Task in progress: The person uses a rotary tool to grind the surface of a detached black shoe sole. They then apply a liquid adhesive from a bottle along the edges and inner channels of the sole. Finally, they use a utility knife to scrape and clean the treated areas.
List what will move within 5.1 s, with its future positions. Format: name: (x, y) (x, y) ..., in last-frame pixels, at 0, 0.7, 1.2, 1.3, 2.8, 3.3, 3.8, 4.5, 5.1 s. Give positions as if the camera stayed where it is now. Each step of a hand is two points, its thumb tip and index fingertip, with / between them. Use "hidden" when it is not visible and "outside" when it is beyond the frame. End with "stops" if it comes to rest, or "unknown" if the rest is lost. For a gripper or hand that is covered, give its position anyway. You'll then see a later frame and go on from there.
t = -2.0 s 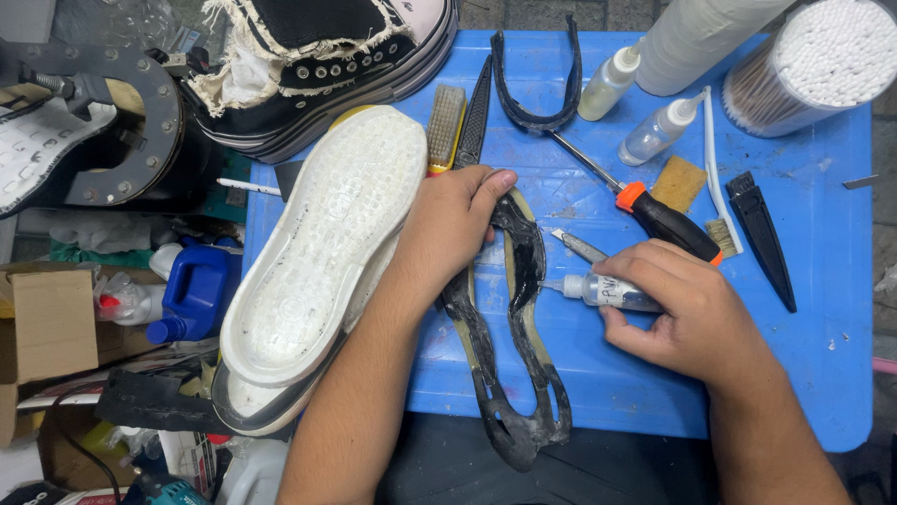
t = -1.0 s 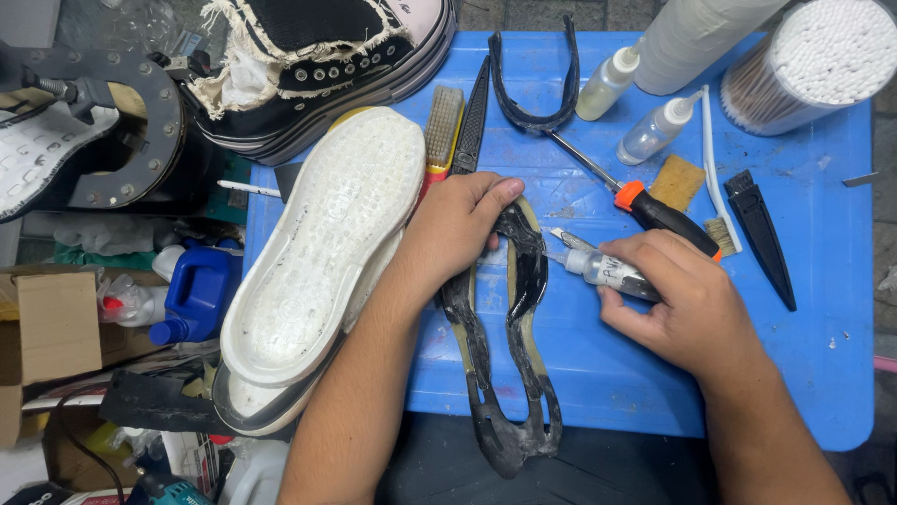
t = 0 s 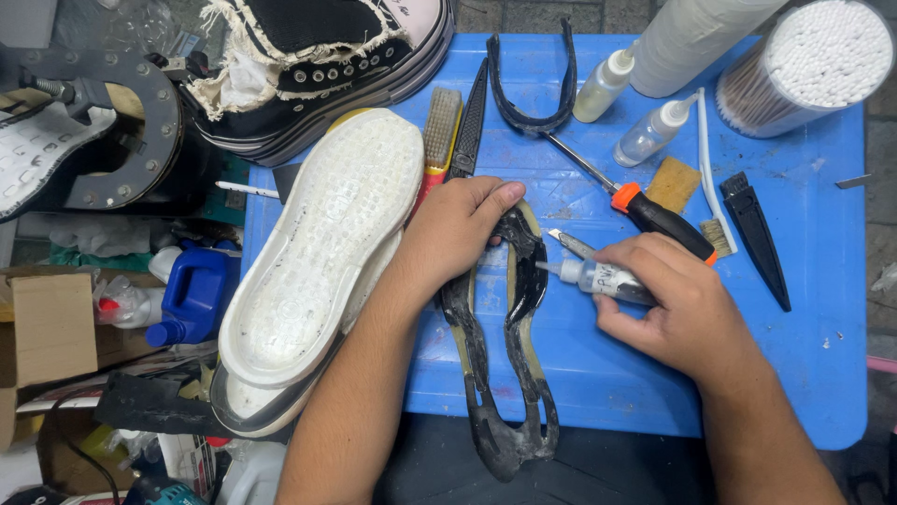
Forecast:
small labeled glue bottle: (605, 279) (599, 276) (600, 278) (600, 274) (612, 270) (603, 266) (604, 269) (590, 260) (586, 257)
right hand: (599, 300)/(597, 262) (589, 297)/(590, 255) (591, 298)/(591, 255) (589, 295)/(592, 253) (603, 285)/(609, 247) (594, 287)/(599, 247) (596, 289)/(603, 248) (578, 281)/(590, 239) (574, 279)/(587, 235)

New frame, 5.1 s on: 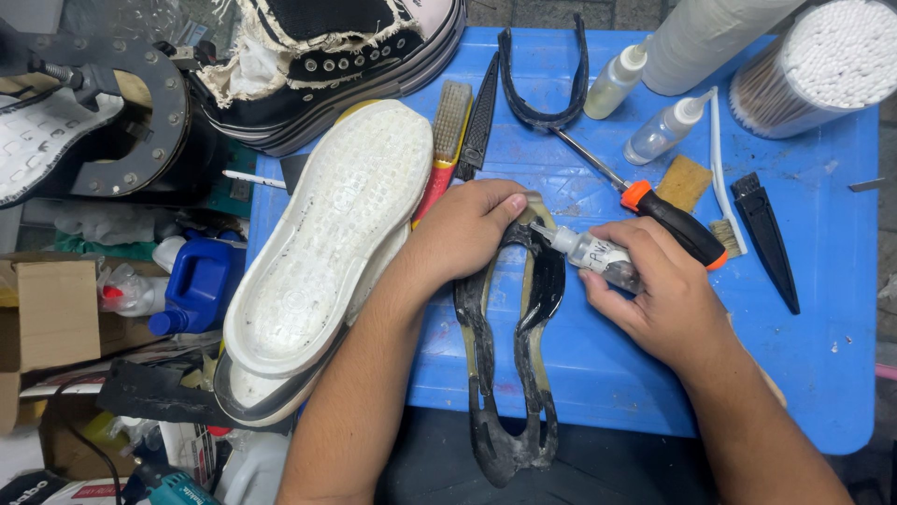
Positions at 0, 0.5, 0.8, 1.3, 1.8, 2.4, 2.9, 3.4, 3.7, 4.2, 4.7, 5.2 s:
black shoe sole frame: (509, 334) (509, 334) (507, 333) (507, 333) (506, 333) (506, 332) (506, 332) (507, 331) (508, 331) (508, 331) (507, 290) (513, 277)
small labeled glue bottle: (596, 254) (599, 253) (605, 262) (600, 262) (603, 270) (590, 262) (584, 260) (588, 254) (589, 256) (602, 261) (617, 275) (607, 299)
left hand: (523, 198)/(529, 198) (522, 195)/(528, 194) (523, 194)/(531, 193) (523, 195)/(529, 193) (524, 197)/(529, 199) (522, 198)/(528, 198) (522, 199)/(530, 198) (524, 197)/(530, 197) (524, 197)/(530, 195) (524, 195)/(536, 193) (501, 154)/(512, 152) (497, 141)/(511, 141)
right hand: (583, 276)/(598, 232) (590, 275)/(602, 231) (594, 282)/(605, 238) (593, 284)/(599, 241) (593, 288)/(597, 246) (582, 283)/(589, 241) (576, 280)/(585, 237) (576, 276)/(592, 235) (578, 277)/(592, 235) (591, 281)/(603, 239) (606, 297)/(612, 248) (596, 321)/(601, 273)

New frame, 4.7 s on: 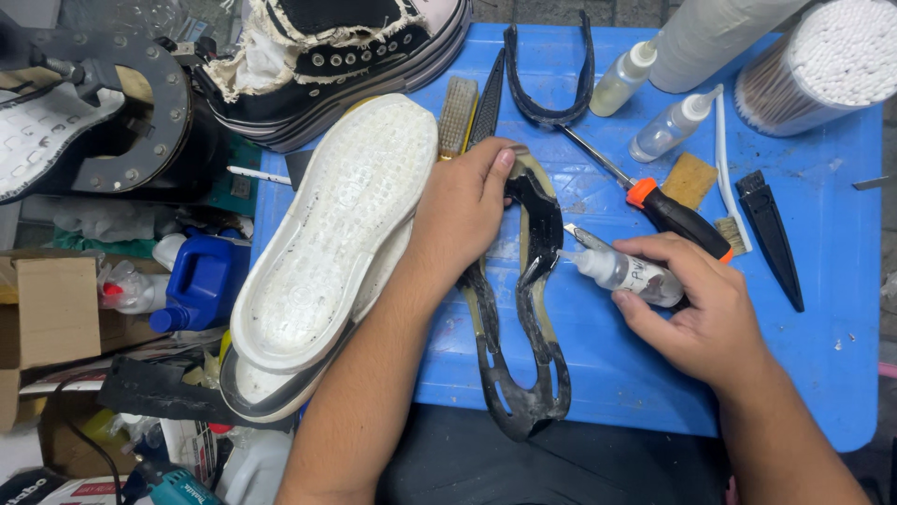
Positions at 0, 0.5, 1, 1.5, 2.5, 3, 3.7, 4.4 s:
black shoe sole frame: (516, 288) (521, 275) stops
small labeled glue bottle: (626, 274) (616, 297) (624, 291) (617, 290) (597, 287) (599, 307) (606, 311) (613, 309)
left hand: (511, 152)/(522, 150) (508, 138)/(521, 139) (507, 137)/(521, 143) (522, 136)/(537, 114) (527, 134)/(537, 109) (530, 136)/(540, 109) (528, 134)/(538, 108) (518, 135)/(527, 105)
right hand: (616, 296)/(622, 246) (605, 319)/(610, 271) (614, 309)/(622, 263) (607, 309)/(610, 264) (594, 308)/(588, 266) (602, 323)/(588, 281) (610, 330)/(592, 289) (618, 330)/(602, 292)

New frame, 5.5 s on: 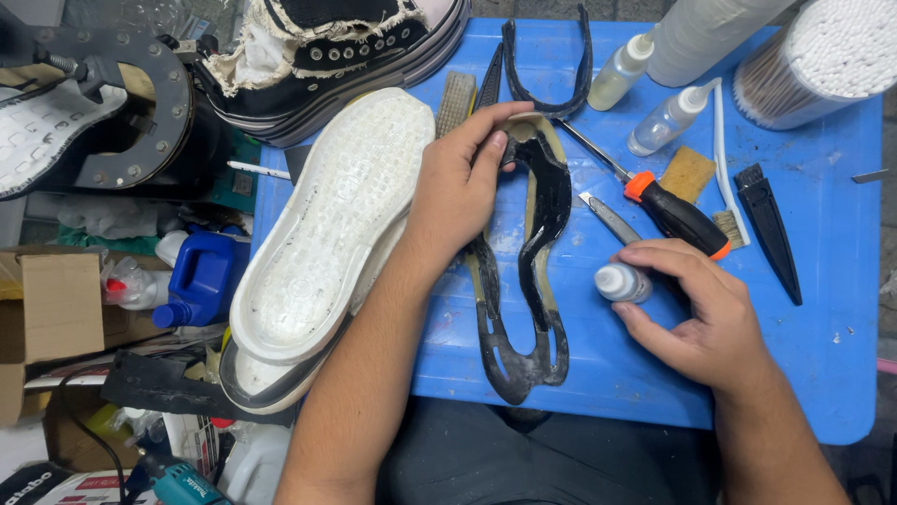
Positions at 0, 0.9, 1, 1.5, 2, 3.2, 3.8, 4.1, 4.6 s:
small labeled glue bottle: (625, 283) (615, 296) (623, 292) (569, 336) (562, 328) (549, 251) (583, 232) (574, 233) (549, 265)
left hand: (504, 133)/(532, 101) (512, 133)/(533, 97) (508, 144)/(525, 101) (515, 162)/(527, 110) (516, 161)/(528, 110) (513, 157)/(528, 109) (509, 155)/(504, 89) (511, 156)/(516, 101) (511, 159)/(518, 108)
right hand: (618, 303)/(629, 253) (615, 318)/(606, 274) (616, 311)/(617, 268) (577, 355)/(568, 309) (573, 351)/(556, 309) (554, 279)/(547, 228) (573, 258)/(589, 207) (568, 254)/(582, 206) (555, 290)/(550, 242)

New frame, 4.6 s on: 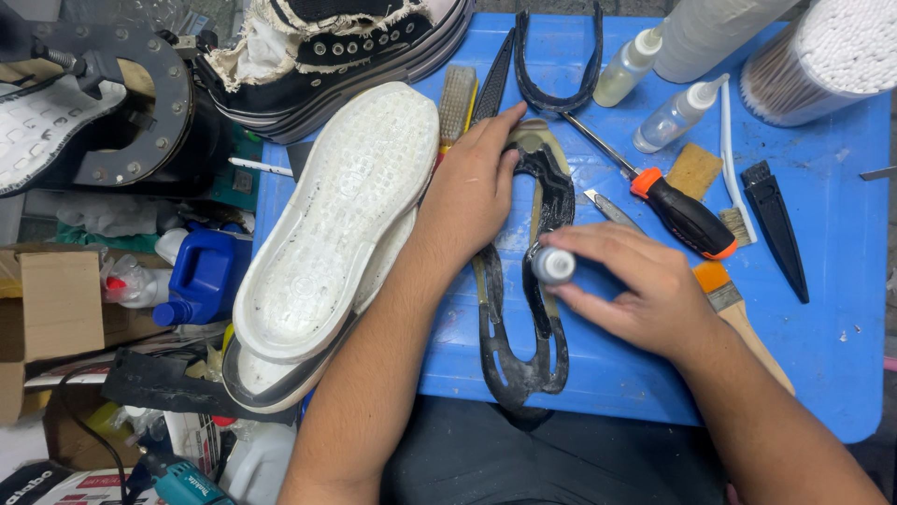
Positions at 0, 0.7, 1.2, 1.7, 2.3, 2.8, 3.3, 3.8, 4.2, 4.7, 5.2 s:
black shoe sole frame: (521, 261) (521, 262) (522, 268) (524, 325) (493, 243) (454, 265) (517, 271) (524, 268) (523, 268) (524, 280) (518, 278)
small labeled glue bottle: (552, 264) (562, 343) (606, 299) (655, 253) (723, 245) (688, 256) (637, 247) (628, 239) (638, 248) (626, 252) (623, 251)
black pointed knife sheath: (493, 81) (493, 81) (493, 81) (493, 81) (493, 81) (493, 81) (493, 81) (493, 81) (506, 49) (494, 61) (494, 61)
left hand: (514, 155)/(520, 103) (512, 156)/(521, 106) (516, 149)/(531, 116) (546, 173)/(549, 166) (387, 102)/(423, 69) (306, 321)/(286, 281) (465, 417)/(418, 375) (533, 193)/(525, 150) (551, 155)/(541, 104) (552, 150)/(545, 141) (549, 148)/(545, 141)
right hand: (558, 289)/(554, 241) (576, 356)/(551, 321) (608, 323)/(608, 271) (644, 277)/(673, 219) (705, 268)/(757, 222) (676, 283)/(719, 230) (630, 271)/(646, 213) (627, 266)/(619, 218) (632, 274)/(622, 222) (619, 275)/(623, 229) (617, 272)/(616, 225)

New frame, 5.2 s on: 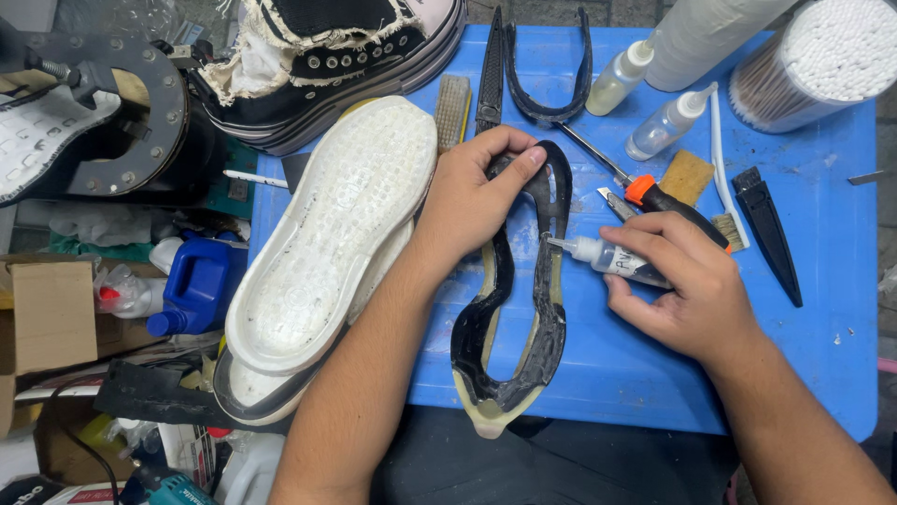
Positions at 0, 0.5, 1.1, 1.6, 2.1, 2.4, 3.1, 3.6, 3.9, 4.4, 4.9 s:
small labeled glue bottle: (617, 258) (613, 261) (607, 275) (611, 261) (605, 277) (606, 276) (606, 267) (596, 286) stops
left hand: (541, 158)/(537, 151) (540, 156)/(540, 155) (538, 152)/(541, 157) stops
right hand: (611, 279)/(609, 233) (610, 278)/(604, 230) (603, 290)/(594, 244) (606, 281)/(602, 236) (605, 298)/(591, 256) (605, 300)/(590, 257) (601, 290)/(591, 249) (607, 305)/(582, 270) stops

